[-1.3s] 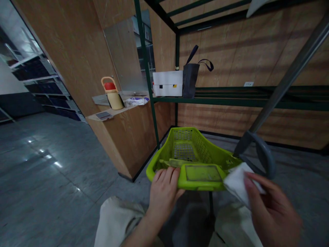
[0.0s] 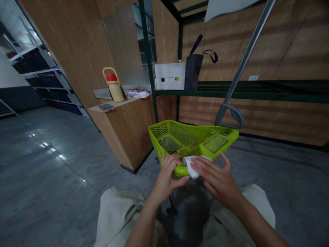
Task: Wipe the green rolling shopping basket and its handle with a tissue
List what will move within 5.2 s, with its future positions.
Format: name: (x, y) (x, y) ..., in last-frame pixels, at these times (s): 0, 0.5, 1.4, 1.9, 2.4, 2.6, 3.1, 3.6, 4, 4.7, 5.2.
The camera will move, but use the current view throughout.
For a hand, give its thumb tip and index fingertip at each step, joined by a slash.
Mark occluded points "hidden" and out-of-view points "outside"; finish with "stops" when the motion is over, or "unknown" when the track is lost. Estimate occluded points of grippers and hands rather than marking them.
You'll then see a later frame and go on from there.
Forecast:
green rolling shopping basket: (188, 143) (187, 142) (189, 142) (200, 142) (231, 141) (242, 142) (263, 146) (271, 149) (269, 149) (268, 146) (265, 145)
white tissue: (192, 165) (188, 168) (207, 155) (211, 163) (228, 162) (258, 159) (260, 167) (246, 161) (250, 163) (239, 158) (244, 158)
left hand: (188, 175)/(183, 168) (185, 176)/(182, 168) (194, 174)/(190, 166) (201, 178)/(200, 169) (222, 171)/(225, 162) (232, 171)/(232, 161) (241, 173)/(235, 155) (238, 172)/(233, 152) (240, 171)/(234, 152) (237, 170)/(230, 148) (236, 168)/(230, 147)
right hand: (206, 173)/(192, 163) (196, 177)/(181, 169) (214, 169)/(201, 160) (221, 176)/(209, 166) (238, 177)/(226, 164) (267, 175)/(254, 162) (274, 187)/(259, 172) (254, 181)/(242, 165) (256, 179)/(244, 164) (244, 176)/(233, 162) (251, 174)/(240, 160)

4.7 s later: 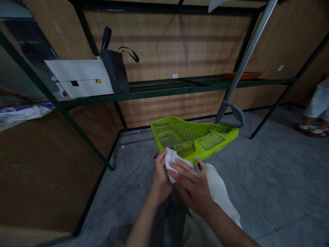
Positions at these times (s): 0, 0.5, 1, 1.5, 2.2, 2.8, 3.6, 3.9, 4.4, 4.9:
green rolling shopping basket: (189, 139) (187, 138) (182, 137) (183, 140) (178, 147) (177, 149) (178, 149) (177, 147) (176, 150) (177, 150)
white tissue: (173, 163) (177, 160) (182, 154) (174, 158) (168, 163) (171, 166) (180, 163) (175, 159) (193, 148) (205, 150)
left hand: (178, 170)/(166, 153) (176, 169)/(165, 152) (169, 170)/(155, 151) (161, 171)/(145, 147) (152, 179)/(132, 150) (147, 185)/(122, 154) (145, 185)/(125, 153) (166, 184)/(163, 167) (172, 181)/(168, 166) (172, 182)/(167, 167)
right hand: (181, 179)/(168, 171) (185, 173)/(174, 165) (189, 167)/(178, 160) (180, 170)/(169, 164) (172, 179)/(161, 170) (182, 181)/(169, 177) (193, 175)/(181, 167) (186, 173)/(173, 164) (199, 162)/(188, 155) (210, 162)/(201, 153)

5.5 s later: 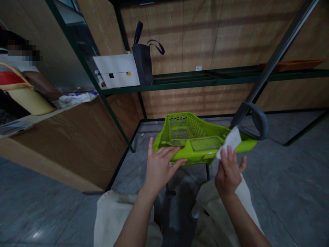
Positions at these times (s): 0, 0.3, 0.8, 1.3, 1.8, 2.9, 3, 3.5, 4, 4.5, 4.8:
white tissue: (230, 142) (201, 149) (193, 150) (205, 143) (219, 140) (222, 139) (207, 138) (225, 140) (231, 141) (211, 148) (220, 148)
right hand: (219, 162)/(218, 152) (204, 167)/(195, 160) (196, 170)/(187, 161) (205, 167)/(199, 154) (223, 155)/(213, 146) (227, 148)/(217, 141) (212, 153)/(202, 145) (229, 152)/(220, 144) (227, 162)/(223, 150) (212, 167)/(204, 160) (211, 168)/(207, 158)

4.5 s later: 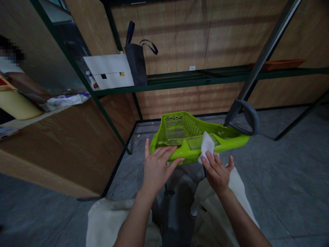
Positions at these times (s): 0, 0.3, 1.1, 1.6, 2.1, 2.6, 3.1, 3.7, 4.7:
white tissue: (207, 145) (215, 145) (190, 146) (184, 142) (181, 140) (186, 137) (215, 132) (202, 147) (234, 137)
right hand: (208, 164)/(200, 157) (207, 165)/(202, 155) (197, 161)/(190, 151) (191, 155)/(183, 148) (185, 153)/(178, 146) (189, 150)/(182, 144) (214, 146)/(209, 139) (199, 166)/(196, 155) (230, 155)/(228, 146)

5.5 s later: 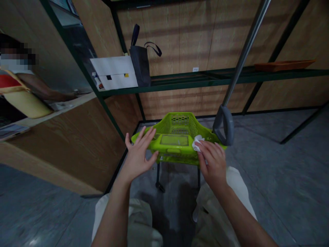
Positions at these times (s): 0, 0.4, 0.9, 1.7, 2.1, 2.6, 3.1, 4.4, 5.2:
white tissue: (198, 143) (203, 144) (204, 143) (203, 143) (220, 144) (220, 146) (219, 144) (198, 139) (198, 141)
left hand: (162, 151)/(160, 130) (183, 152)/(181, 136) (189, 150)/(188, 137) (193, 150)/(190, 137) (195, 151)/(190, 137) (194, 151)/(190, 137) (194, 151)/(190, 137) stops
right hand: (200, 152)/(195, 143) (207, 161)/(199, 152) (208, 159)/(200, 150) (205, 159)/(199, 150) (217, 159)/(214, 151) (217, 160)/(215, 152) (216, 161)/(212, 153) (200, 155)/(194, 144) (204, 156)/(196, 146)

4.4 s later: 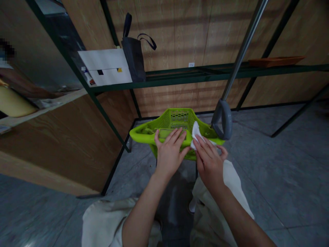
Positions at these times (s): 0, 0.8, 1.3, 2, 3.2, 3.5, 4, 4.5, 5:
green rolling shopping basket: (178, 128) (177, 127) (177, 128) (177, 127) (175, 130) (173, 130) (172, 130) stops
white tissue: (196, 134) (196, 136) (192, 135) (192, 136) (213, 139) (191, 140) (207, 138) (206, 139) (209, 139)
left hand: (191, 146)/(189, 132) (190, 145)/(188, 132) (189, 146)/(189, 133) (188, 146)/(189, 133) (194, 151)/(189, 136) (187, 149)/(186, 135) (190, 151)/(185, 137) (183, 151)/(181, 136) (183, 151)/(180, 136)
right hand: (198, 150)/(192, 140) (203, 151)/(195, 141) (195, 149)/(189, 141) (194, 152)/(188, 143) (214, 156)/(209, 145) (196, 156)/(187, 146) (209, 156)/(201, 144) (212, 157)/(201, 147) (212, 158)/(204, 149)

